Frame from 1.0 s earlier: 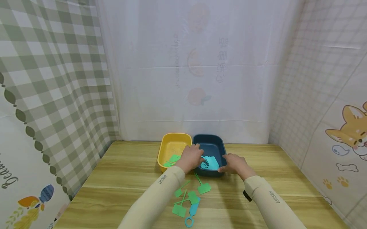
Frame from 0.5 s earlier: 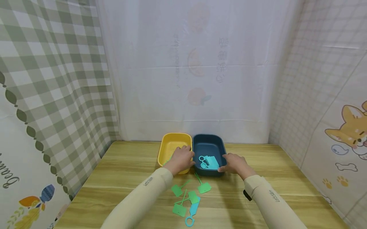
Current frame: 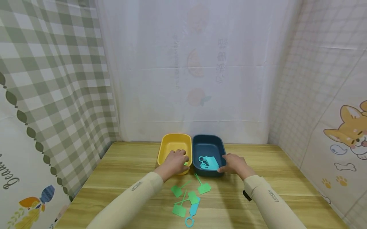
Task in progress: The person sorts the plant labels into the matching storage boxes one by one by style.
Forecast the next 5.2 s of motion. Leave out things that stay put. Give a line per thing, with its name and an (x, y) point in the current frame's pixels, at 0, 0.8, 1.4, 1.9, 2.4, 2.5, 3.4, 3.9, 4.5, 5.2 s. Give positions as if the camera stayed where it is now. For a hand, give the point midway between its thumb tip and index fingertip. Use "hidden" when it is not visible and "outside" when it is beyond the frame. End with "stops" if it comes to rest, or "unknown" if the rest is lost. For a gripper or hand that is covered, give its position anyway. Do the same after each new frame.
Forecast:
green T-shaped plant label: (177, 190) (177, 190) (177, 190) (178, 190) (173, 188) (173, 188) (173, 188) (173, 186) (174, 181) (175, 170)
left hand: (191, 167) (182, 177) (179, 187) (178, 196) (174, 193) (174, 194) (173, 193) (175, 190) (175, 185) (176, 175)

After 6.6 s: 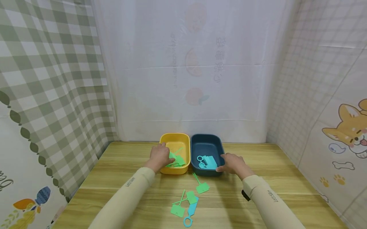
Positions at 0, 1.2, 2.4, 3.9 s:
green T-shaped plant label: (178, 211) (178, 211) (178, 210) (187, 194)
left hand: (173, 162) (181, 166) (186, 193) (180, 180)

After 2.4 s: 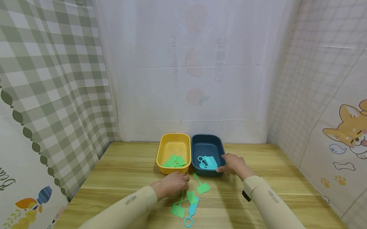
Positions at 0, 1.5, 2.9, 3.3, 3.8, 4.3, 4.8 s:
green T-shaped plant label: (178, 211) (188, 194) (182, 161) (180, 156) (178, 153) (180, 151) (176, 154)
left hand: (187, 193) (180, 180) (170, 161) (167, 158) (167, 158) (171, 156) (174, 159)

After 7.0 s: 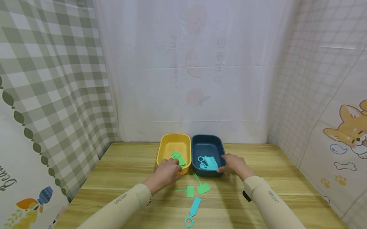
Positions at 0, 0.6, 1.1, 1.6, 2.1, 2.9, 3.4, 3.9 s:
blue ring-ended plant label: (193, 211) (193, 211) (193, 212) (201, 213) (204, 207) (202, 187) (198, 171) (197, 162)
left hand: (184, 177) (199, 199) (202, 207) (201, 210) (200, 206) (198, 188) (193, 174) (192, 166)

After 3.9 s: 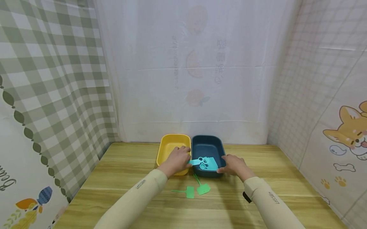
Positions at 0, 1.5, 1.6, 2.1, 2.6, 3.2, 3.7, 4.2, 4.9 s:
blue ring-ended plant label: (197, 162) (205, 160) (205, 160) hidden hidden hidden hidden hidden hidden
left hand: (192, 167) (205, 164) (204, 164) (199, 167) (195, 173) (192, 182) (192, 186) (192, 196) (191, 197)

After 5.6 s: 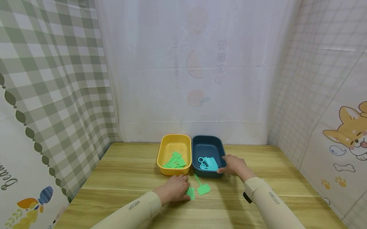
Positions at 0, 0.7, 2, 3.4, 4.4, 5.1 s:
green T-shaped plant label: (191, 193) (191, 194) (191, 179) (181, 157) hidden hidden
left hand: (191, 197) (191, 199) (191, 177) (182, 155) (183, 157) (197, 177)

